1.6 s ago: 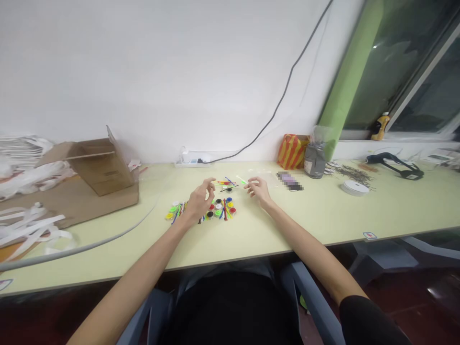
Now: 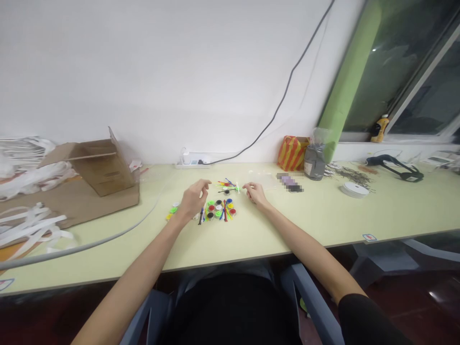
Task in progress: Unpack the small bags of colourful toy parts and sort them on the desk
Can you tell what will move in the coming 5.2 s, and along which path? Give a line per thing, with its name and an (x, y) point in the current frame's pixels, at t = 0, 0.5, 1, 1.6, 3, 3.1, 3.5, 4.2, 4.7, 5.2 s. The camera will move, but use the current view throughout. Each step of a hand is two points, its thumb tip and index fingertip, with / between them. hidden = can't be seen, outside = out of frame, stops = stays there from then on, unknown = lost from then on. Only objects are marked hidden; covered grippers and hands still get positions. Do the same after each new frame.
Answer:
clear plastic bag: hidden hidden hidden hidden (215, 186) (213, 188) (208, 193) (217, 187) (216, 185) (220, 189)
left hand: (205, 190)/(212, 185) (188, 191)/(199, 189) (191, 191)/(201, 188) (177, 193)/(184, 192) (205, 187)/(211, 182) (201, 185)/(207, 180) (194, 189)/(206, 176) (211, 194)/(221, 179) (206, 188)/(209, 184) (212, 199)/(221, 193)
right hand: (244, 185)/(243, 189) (240, 189)/(238, 192) (223, 183)/(222, 172) (246, 182)/(245, 175) (231, 189)/(231, 173) (235, 190)/(234, 175) (222, 204)/(216, 203) (228, 188)/(226, 189) (229, 193)/(224, 193) (221, 206)/(210, 200)

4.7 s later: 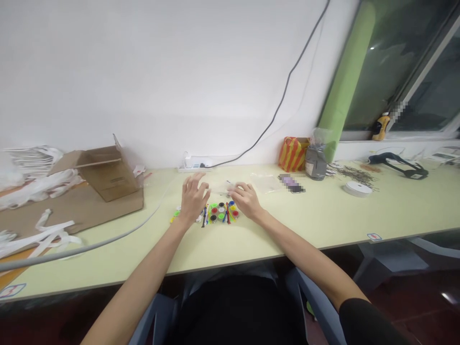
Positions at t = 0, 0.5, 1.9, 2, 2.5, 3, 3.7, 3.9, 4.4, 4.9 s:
clear plastic bag: (218, 188) (222, 191) (215, 188) (215, 187) (215, 187) (207, 183) (209, 186) (210, 185) (211, 185) (221, 192)
green disc on a stick: hidden hidden (241, 190) (243, 189) (232, 182) hidden hidden hidden hidden hidden
black disc on a stick: (229, 195) (229, 195) (229, 195) (229, 195) (229, 195) (229, 195) (230, 194) (229, 196) (235, 188) (223, 195)
left hand: (209, 191)/(211, 186) (215, 201)/(224, 195) (211, 197)/(212, 176) (211, 197)/(211, 175) (211, 199)/(210, 176) (208, 191)/(198, 171) (213, 197)/(207, 174) (213, 198)/(208, 174) (211, 197)/(207, 174) (218, 204)/(218, 180)
right hand: (232, 195)/(226, 195) (224, 208)/(213, 203) (246, 193)/(246, 195) (249, 187)/(248, 190) (245, 182)/(240, 185) (239, 185)/(232, 183) (238, 195)/(232, 190) (236, 195)/(229, 191) (240, 188)/(237, 189) (232, 192)/(230, 196)

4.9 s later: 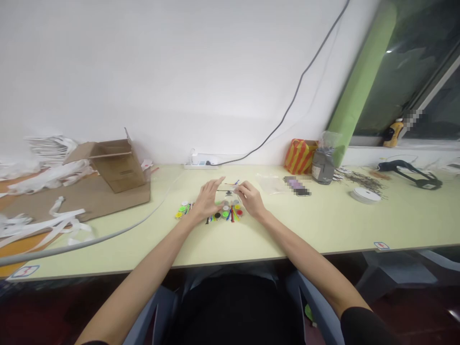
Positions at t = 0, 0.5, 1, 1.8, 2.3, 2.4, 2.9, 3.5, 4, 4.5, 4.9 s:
clear plastic bag: (226, 190) (220, 188) (214, 183) (215, 183) (214, 184) (213, 184) (218, 186) (220, 190) (216, 183) (207, 175) (214, 181)
black disc on a stick: (229, 193) (216, 192) (210, 190) (210, 191) (210, 190) (208, 190) (212, 193) (214, 194) (213, 187) (212, 180) (221, 187)
blue disc on a stick: (238, 184) (238, 184) (238, 184) (238, 184) (238, 184) (238, 184) (238, 184) (238, 184) (238, 184) (237, 182) (248, 175)
left hand: (223, 202)/(225, 178) (219, 196)/(219, 175) (215, 193)/(214, 172) (215, 193)/(214, 173) (214, 193)/(213, 172) (213, 193)/(212, 172) (215, 197)/(216, 175) (218, 199)/(218, 175) (214, 190)/(216, 174) (219, 190)/(215, 180) (222, 194)/(222, 183)
right hand: (237, 191)/(235, 195) (240, 191)/(231, 189) (253, 195)/(243, 193) (249, 198)/(237, 190) (257, 186)/(246, 181) (258, 185)/(247, 182) (254, 187)/(245, 185) (231, 196)/(228, 194) (244, 183)/(243, 172) (239, 188)/(235, 185) (254, 173)/(251, 174)

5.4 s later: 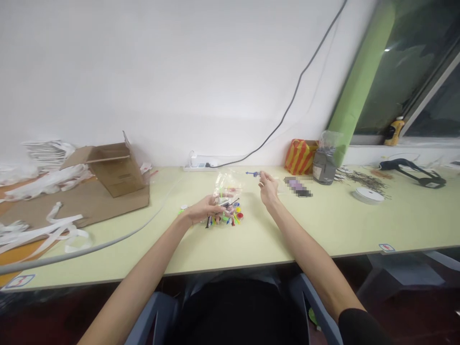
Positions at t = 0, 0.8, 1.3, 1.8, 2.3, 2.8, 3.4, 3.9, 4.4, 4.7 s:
clear plastic bag: (227, 192) (229, 202) (227, 198) (213, 184) (217, 184) (223, 190) (225, 197) (227, 197) (223, 190) (217, 183)
black disc on a stick: (228, 205) (229, 206) (230, 207) (222, 186) (224, 190) (227, 200) hidden hidden hidden (221, 188)
blue disc on a stick: (255, 173) (231, 194) (221, 197) (207, 186) (211, 187) (215, 192) (218, 194) (220, 198) (213, 191) (208, 187)
red disc on a stick: (233, 190) (233, 190) (233, 190) (233, 190) (235, 188) (250, 166) (235, 183) (235, 195) (222, 192) (216, 187)
left hand: (227, 211)/(234, 197) (227, 219)/(238, 204) (226, 212)/(235, 194) (224, 199)/(221, 178) (223, 197)/(219, 180) (225, 204)/(225, 188) (227, 207)/(229, 192) (228, 210)/(232, 195) (225, 202)/(225, 184) (223, 197)/(219, 182)
right hand: (261, 173)/(260, 173) (235, 184)/(236, 184) (244, 176)/(239, 189) (246, 185)/(243, 181) (244, 190)/(243, 191) (260, 170)/(259, 171) (246, 177)/(245, 180) (240, 185)/(242, 188) (250, 175)/(246, 175) (242, 197)/(234, 193)

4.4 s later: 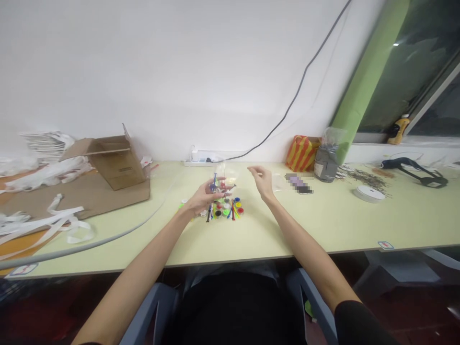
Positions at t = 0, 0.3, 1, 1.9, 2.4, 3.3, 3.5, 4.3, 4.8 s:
clear plastic bag: (223, 185) (217, 178) (228, 190) (229, 197) (228, 196) (229, 201) (228, 200) (228, 198) (227, 192)
red disc on a stick: (222, 187) (216, 182) (228, 191) (230, 199) (229, 200) (229, 204) (229, 204) (230, 199) (228, 193)
yellow disc on a stick: (231, 183) (231, 183) (258, 176) (240, 187) (239, 183) (238, 181) (237, 189) (228, 193) hidden
left hand: (225, 197)/(225, 180) (223, 192)/(220, 177) (228, 204)/(229, 186) (229, 208)/(233, 188) (229, 206)/(233, 189) (227, 201)/(234, 187) (227, 200)/(234, 187) (226, 197)/(232, 188) (221, 189)/(226, 190)
right hand: (251, 170)/(246, 171) (242, 192)/(234, 189) (260, 169)/(259, 169) (241, 180)/(243, 178) (243, 174)/(246, 175) (243, 173)/(246, 174) (240, 179)/(242, 179) (245, 173)/(238, 178) (247, 169)/(245, 177)

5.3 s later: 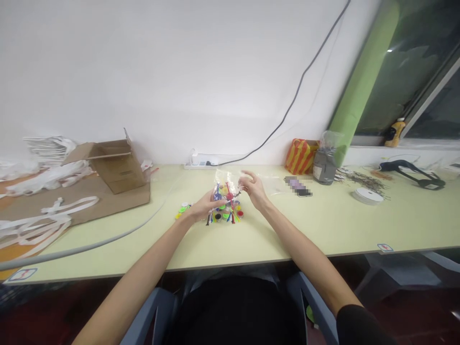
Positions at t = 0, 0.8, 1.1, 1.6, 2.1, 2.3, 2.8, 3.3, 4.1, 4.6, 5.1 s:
clear plastic bag: (226, 191) (230, 199) (228, 196) (224, 202) (224, 204) (222, 203) (236, 190) (246, 179) stops
green disc on a stick: (227, 206) (229, 210) (228, 207) (228, 208) (233, 204) (235, 203) (240, 200) hidden hidden hidden hidden
blue disc on a stick: (216, 196) (219, 198) (220, 199) (218, 204) (220, 204) (218, 204) hidden hidden hidden hidden hidden
red disc on a stick: (229, 196) (236, 199) (233, 196) (232, 197) (234, 200) (232, 200) (242, 188) (249, 178) hidden hidden hidden
left hand: (228, 203)/(232, 189) (227, 199)/(234, 202) (222, 190)/(226, 195) (216, 186)/(219, 180) (218, 189)/(211, 192) (217, 187)/(209, 190) (219, 189)/(212, 186) (213, 192)/(211, 181) (220, 200)/(227, 197) (232, 203)/(234, 196) (231, 200)/(230, 195)
right hand: (240, 179)/(239, 175) (245, 174)/(241, 171) (239, 179)/(237, 182) (236, 183)/(233, 181) (235, 183)/(239, 187) (232, 186)/(235, 177) (238, 181)/(239, 183) (246, 172)/(248, 172) (236, 201)/(237, 202) (233, 196)/(233, 197) (237, 201)/(234, 199)

